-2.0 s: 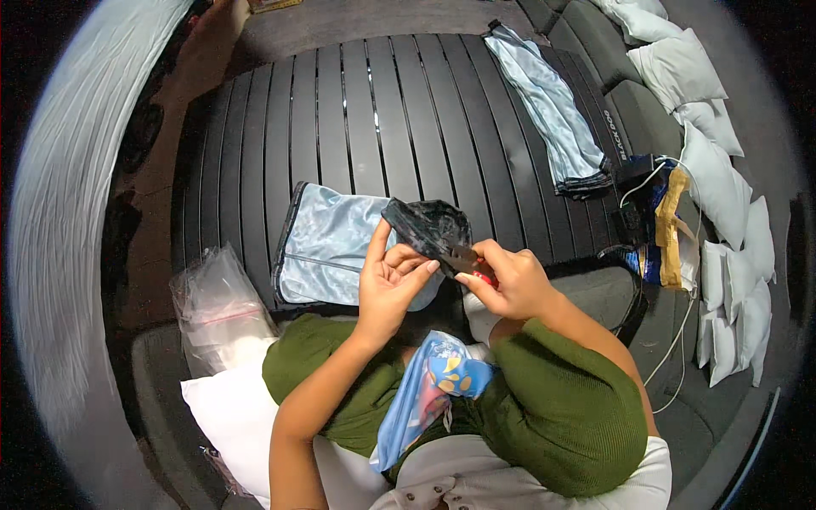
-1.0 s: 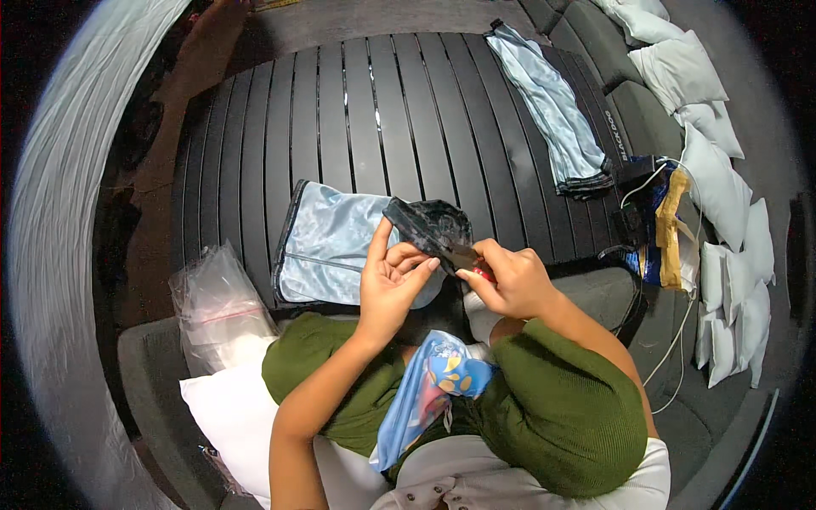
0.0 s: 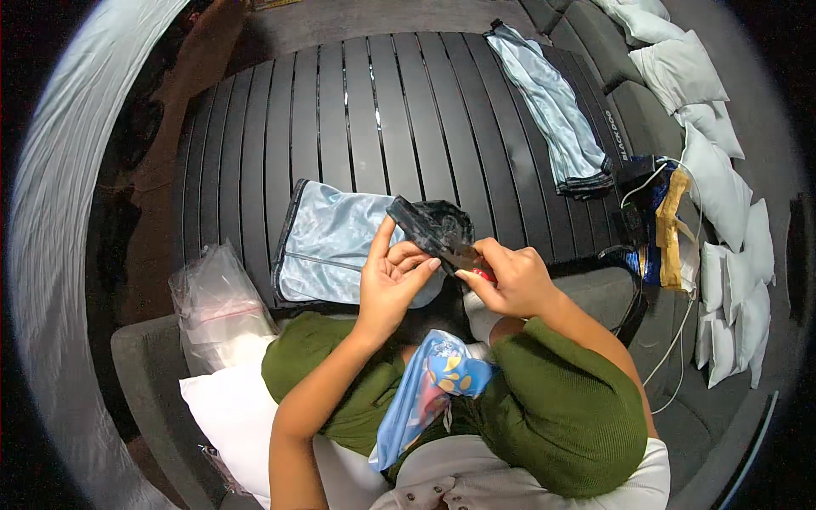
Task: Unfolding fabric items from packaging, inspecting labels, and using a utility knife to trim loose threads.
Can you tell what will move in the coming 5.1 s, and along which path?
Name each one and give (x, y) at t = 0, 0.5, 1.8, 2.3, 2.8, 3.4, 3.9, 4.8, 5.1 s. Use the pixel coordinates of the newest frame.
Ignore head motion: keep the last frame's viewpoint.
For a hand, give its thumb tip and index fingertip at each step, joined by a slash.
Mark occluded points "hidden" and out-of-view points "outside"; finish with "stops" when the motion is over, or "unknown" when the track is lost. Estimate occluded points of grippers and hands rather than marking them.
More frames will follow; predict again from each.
left hand: (432, 265)/(393, 209) (430, 261)/(394, 211) (440, 272)/(408, 218) (438, 269)/(405, 213) (440, 271)/(408, 216) (440, 273)/(408, 218) (437, 269)/(406, 215) (439, 271)/(407, 215) (430, 256)/(432, 248)

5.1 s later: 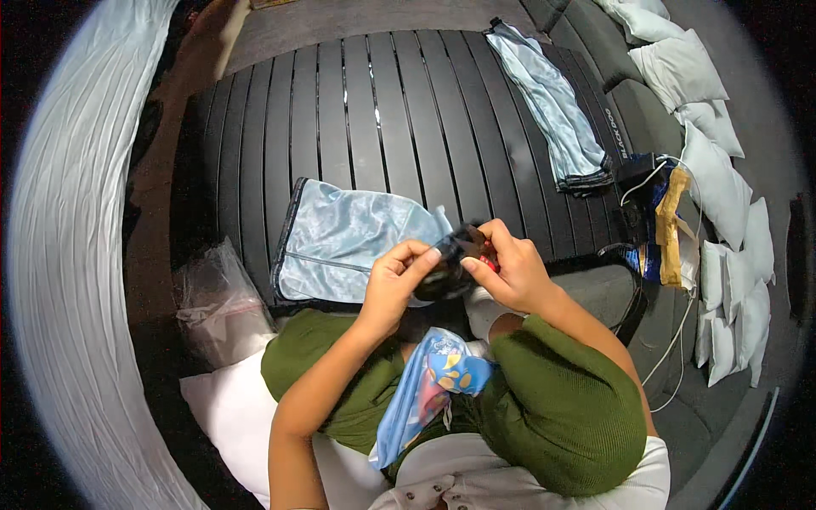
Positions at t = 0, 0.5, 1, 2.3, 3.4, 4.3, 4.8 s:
camouflage neck gaiter with pale blue lining: (367, 242) (367, 242) (404, 236) (404, 214) (410, 199) (399, 219) (374, 222)
red-handled thread snips: (483, 256) (499, 216) (504, 211) (586, 206) (586, 206) (586, 206) (539, 201)
left hand: (430, 254)/(432, 246) (427, 256)/(437, 224) (347, 213)/(348, 192) (305, 158)/(305, 166) (309, 210)/(291, 173) (469, 245)/(460, 262) (433, 224)/(448, 228)
right hand: (467, 260)/(480, 236) (475, 250)/(492, 229) (497, 225)/(504, 206) (509, 189)/(490, 189) (519, 172)/(512, 143) (502, 253)/(468, 213) (536, 206)/(546, 188)

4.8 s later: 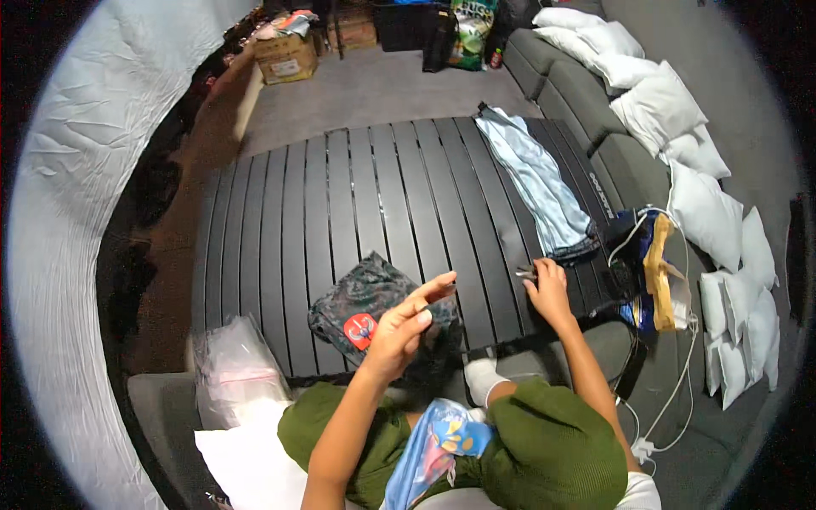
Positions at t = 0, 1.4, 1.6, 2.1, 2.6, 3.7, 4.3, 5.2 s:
red-handled thread snips: (529, 274) (471, 340) (472, 340) (474, 343) (479, 339) (478, 349) (475, 347) (488, 342)
left hand: (424, 310)/(438, 312) (430, 326)/(437, 337) (430, 326)/(435, 335) (440, 331)/(440, 339) (433, 325)/(438, 333) stops
right hand: (526, 279)/(535, 261) (469, 347)/(480, 362) (471, 347)/(482, 362) (472, 352)/(482, 365) (475, 352)/(476, 334) (462, 360)/(476, 337) (461, 358)/(477, 336) (473, 352)/(487, 328)

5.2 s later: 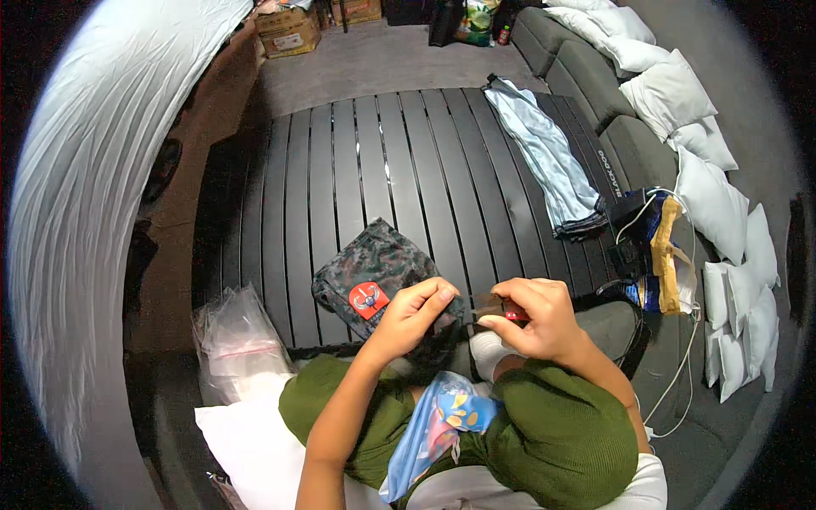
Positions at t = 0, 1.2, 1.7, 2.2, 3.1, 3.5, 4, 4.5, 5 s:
red-handled thread snips: (501, 310) (499, 306) (506, 307) (496, 304) (485, 312) (480, 311) (497, 304) (490, 303) (490, 302)
left hand: (447, 290)/(453, 305) (458, 297)/(456, 304) (463, 302)/(470, 288) (456, 299)/(460, 270) (459, 300)/(464, 273) (457, 300)/(460, 274) (455, 297)/(455, 271) stops
right hand: (485, 320)/(500, 296) (479, 305)/(483, 299) (486, 302)/(493, 305) (481, 312)/(494, 300) (471, 325)/(489, 299) (472, 322)/(494, 303) (480, 315)/(503, 296) stops

